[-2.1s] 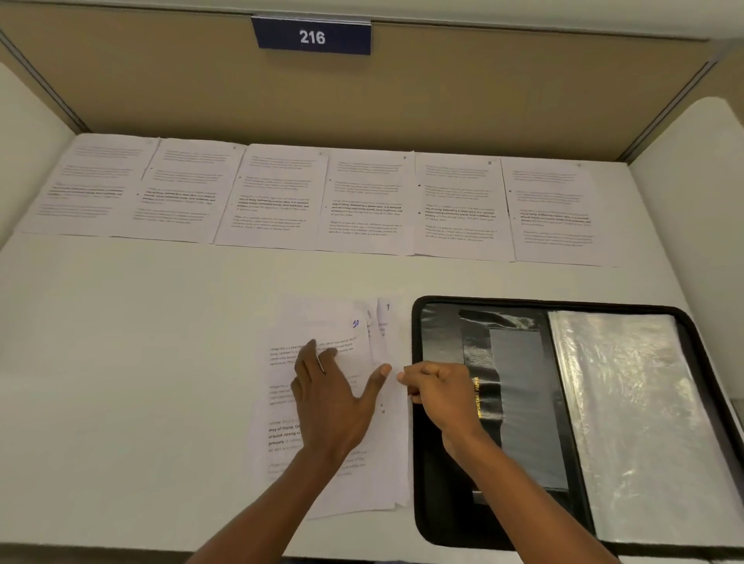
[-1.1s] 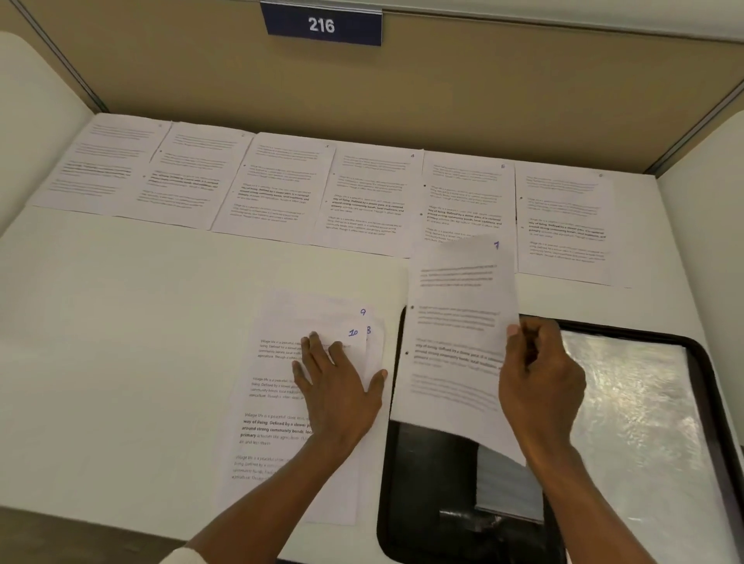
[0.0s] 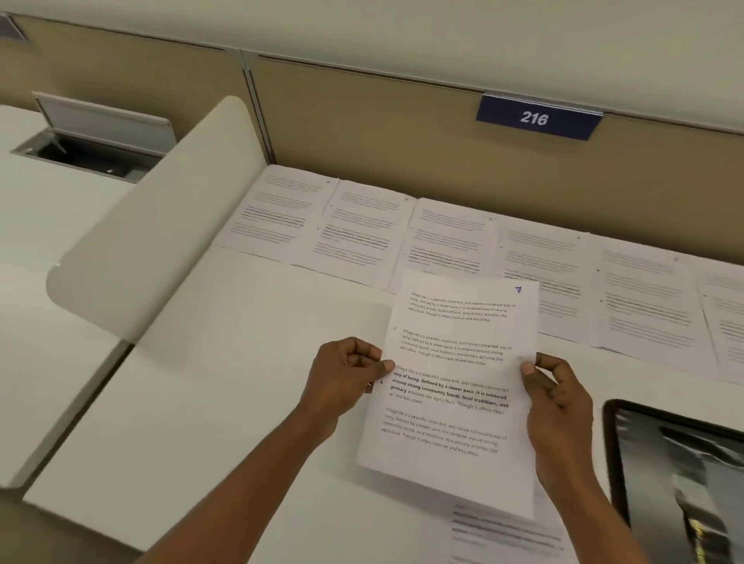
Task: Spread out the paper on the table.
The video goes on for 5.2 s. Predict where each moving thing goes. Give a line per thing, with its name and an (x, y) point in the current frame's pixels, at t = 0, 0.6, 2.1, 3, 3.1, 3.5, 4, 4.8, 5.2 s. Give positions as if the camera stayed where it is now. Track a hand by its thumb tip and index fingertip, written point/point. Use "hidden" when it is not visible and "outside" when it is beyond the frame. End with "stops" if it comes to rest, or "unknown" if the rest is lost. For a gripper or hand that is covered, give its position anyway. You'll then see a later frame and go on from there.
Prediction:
printed sheet numbered 7: (456, 390) (256, 330) (219, 322) stops
printed sheet numbered 8: (576, 453) (576, 453) (576, 453) (576, 453) (576, 453) (573, 511) (614, 520) (574, 469) (381, 396)
printed sheet numbered 10: (506, 535) (506, 535) (506, 535) (506, 535) (506, 535) (505, 516) (504, 508) (525, 515) (525, 515)
left hand: (395, 368)/(381, 365) (187, 299)/(172, 295) (219, 301)/(201, 298) (501, 508)/(485, 481) (519, 513)/(502, 472) (524, 522)/(501, 464) (516, 514)/(492, 460) (468, 430)/(463, 455) (328, 381)/(312, 390)
right hand: (532, 364)/(526, 360) (281, 309)/(287, 312) (291, 361)/(301, 354) (567, 502)/(581, 491) (592, 510)/(599, 493) (590, 491)/(611, 484) (662, 497)/(671, 509) (670, 443)/(677, 444) (444, 366)/(451, 366)

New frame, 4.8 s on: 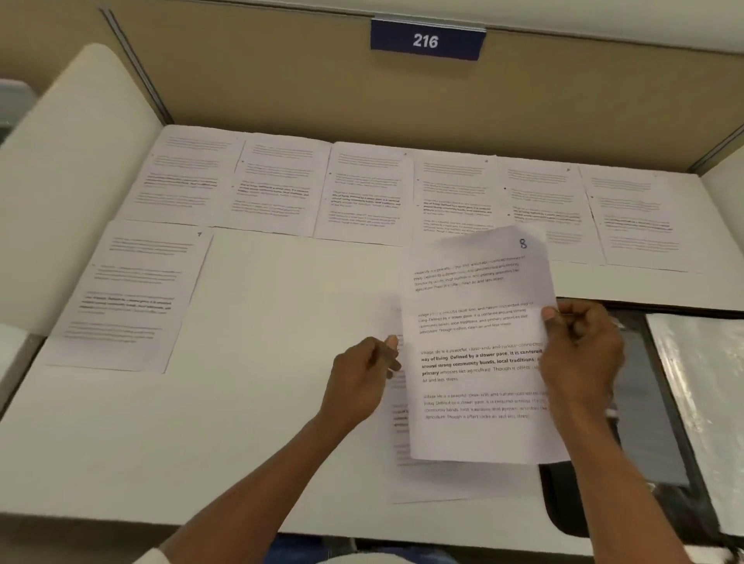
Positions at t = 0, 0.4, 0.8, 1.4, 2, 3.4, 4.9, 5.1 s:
printed sheet numbered 8: (482, 349) (320, 328) (253, 313) (245, 310) stops
printed sheet numbered 9: (441, 304) (441, 304) (441, 304) (441, 304) (441, 304) (397, 377) (355, 325) (354, 326)
printed sheet numbered 10: (448, 479) (448, 479) (448, 479) (448, 479) (448, 479) (442, 402) (460, 340) (459, 337)
left hand: (394, 339)/(395, 363) (261, 325)/(246, 337) (205, 297)/(187, 300) (194, 298)/(182, 286) (188, 294)/(181, 297) (417, 355)/(371, 357) (329, 307)/(314, 302) (332, 318)/(309, 290)
right hand: (551, 309)/(557, 309) (368, 290)/(374, 288) (298, 283)/(310, 283) (280, 300)/(302, 275) (279, 305)/(290, 283) (462, 378)/(501, 366) (488, 321)/(510, 308) (490, 319)/(520, 295)

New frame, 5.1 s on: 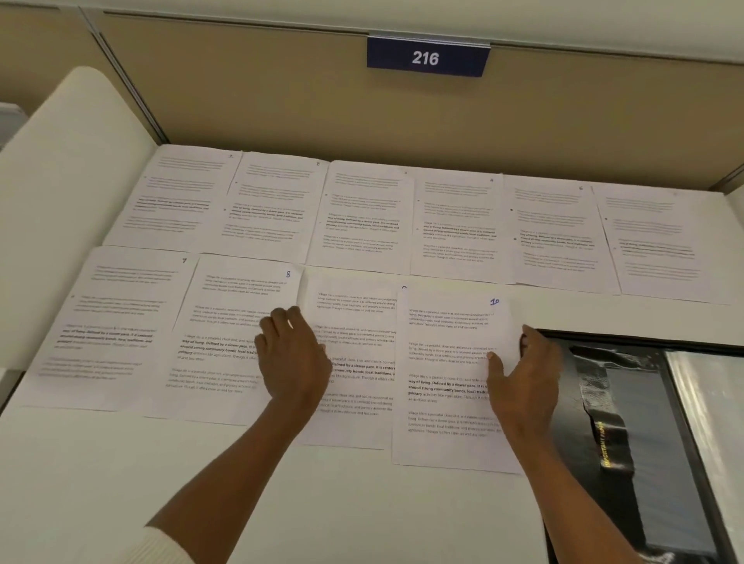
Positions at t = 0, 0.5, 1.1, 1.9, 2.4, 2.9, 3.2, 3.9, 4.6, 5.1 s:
printed sheet numbered 9: (346, 361) (349, 354) (350, 354) (349, 353) (353, 344) stops
printed sheet numbered 10: (457, 379) (459, 370) (463, 366) (463, 366) (456, 355) stops
left hand: (321, 355)/(296, 325) (371, 347)/(329, 303) (366, 345)/(326, 301) (366, 344)/(327, 302) (370, 351)/(342, 313) (368, 397)/(350, 349) (365, 388)/(346, 342) (139, 271)/(117, 254) (145, 214)/(116, 201) (150, 214)/(117, 194)
right hand: (492, 358)/(525, 333) (444, 377)/(469, 342) (447, 372)/(473, 339) (449, 370)/(474, 338) (464, 383)/(479, 354) (418, 398)/(427, 367) (422, 392)/(433, 362) (212, 308)/(218, 289) (172, 232)/(173, 213) (183, 238)/(180, 222)

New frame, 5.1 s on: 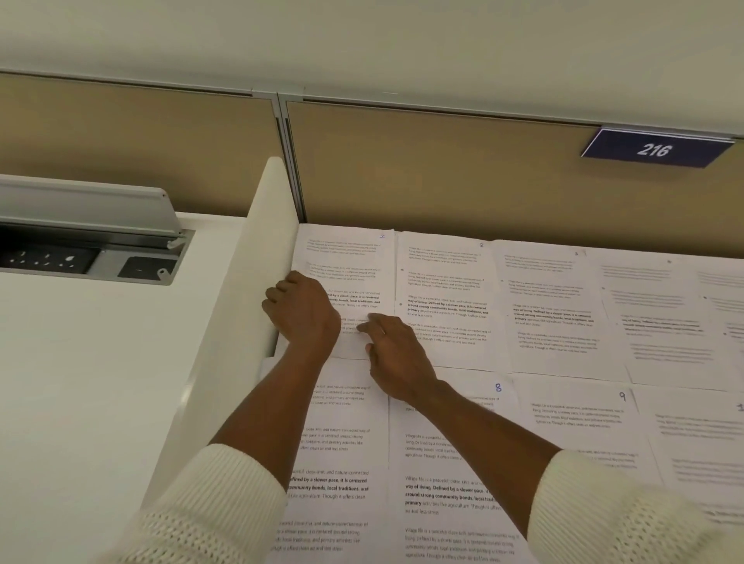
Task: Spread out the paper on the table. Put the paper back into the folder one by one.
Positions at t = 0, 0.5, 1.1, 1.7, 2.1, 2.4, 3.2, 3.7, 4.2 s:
printed sheet numbered 1: (343, 291) (352, 246) (492, 371) outside outside outside outside outside outside
left hand: (326, 315)/(291, 294) (328, 248)/(317, 249) (463, 426)/(444, 406) outside outside outside outside outside outside
right hand: (374, 347)/(363, 326) (380, 313)/(385, 305) (552, 422)/(559, 410) outside outside outside outside outside outside

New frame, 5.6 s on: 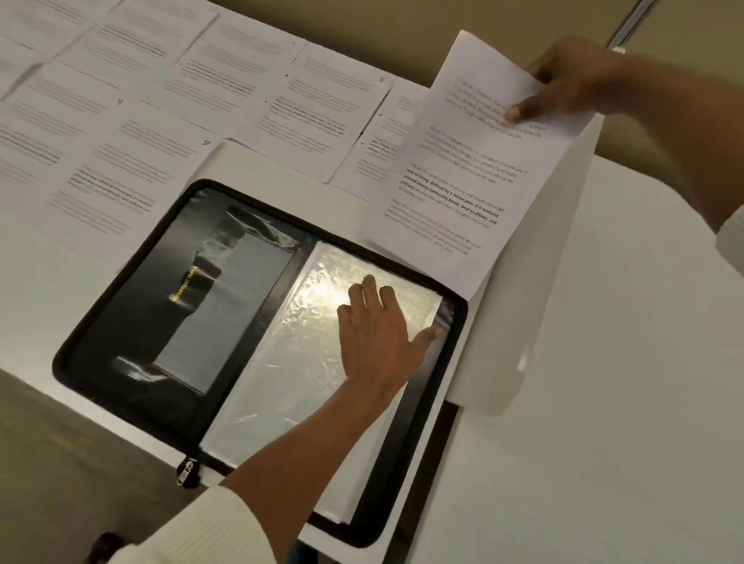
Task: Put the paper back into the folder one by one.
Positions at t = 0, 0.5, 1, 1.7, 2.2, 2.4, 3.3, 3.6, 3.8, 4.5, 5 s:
printed sheet numbered 1: (474, 166) hidden hidden hidden hidden (401, 194) (382, 209) (397, 218) (398, 235) (359, 305) (347, 330)

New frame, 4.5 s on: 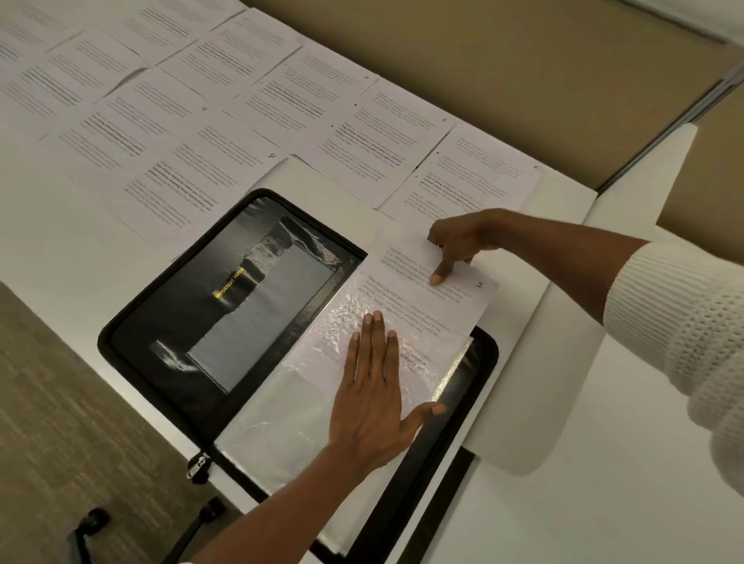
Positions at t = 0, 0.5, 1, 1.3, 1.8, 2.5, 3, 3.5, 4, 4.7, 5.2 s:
printed sheet numbered 1: (389, 331) (374, 354) (358, 382) (353, 388) (336, 418) (324, 412) (249, 349) (231, 322) (228, 319) (221, 323) (221, 310)
clear plastic folder sleeve: (343, 401) (344, 403) (342, 405) (340, 408) (338, 411) (325, 409) (250, 349) (231, 319) (229, 317) (222, 321) (221, 307)
left hand: (441, 400)/(389, 328) (418, 395)/(362, 333) (414, 399)/(363, 338) (414, 398)/(364, 337) (411, 397)/(365, 337) (426, 413)/(359, 329) (251, 297)/(234, 296) (214, 268)/(196, 251) (214, 273)/(208, 245) (193, 256)/(179, 253) (142, 230)/(116, 236)
right hand: (433, 286)/(430, 267) (416, 267)/(414, 258) (401, 291)/(400, 279) (384, 291)/(393, 276) (382, 305)/(383, 294) (391, 302)/(407, 305) (374, 268)/(381, 267) (263, 362)/(285, 316) (252, 363)/(283, 317) (257, 350)/(285, 334) (184, 267)/(197, 259)

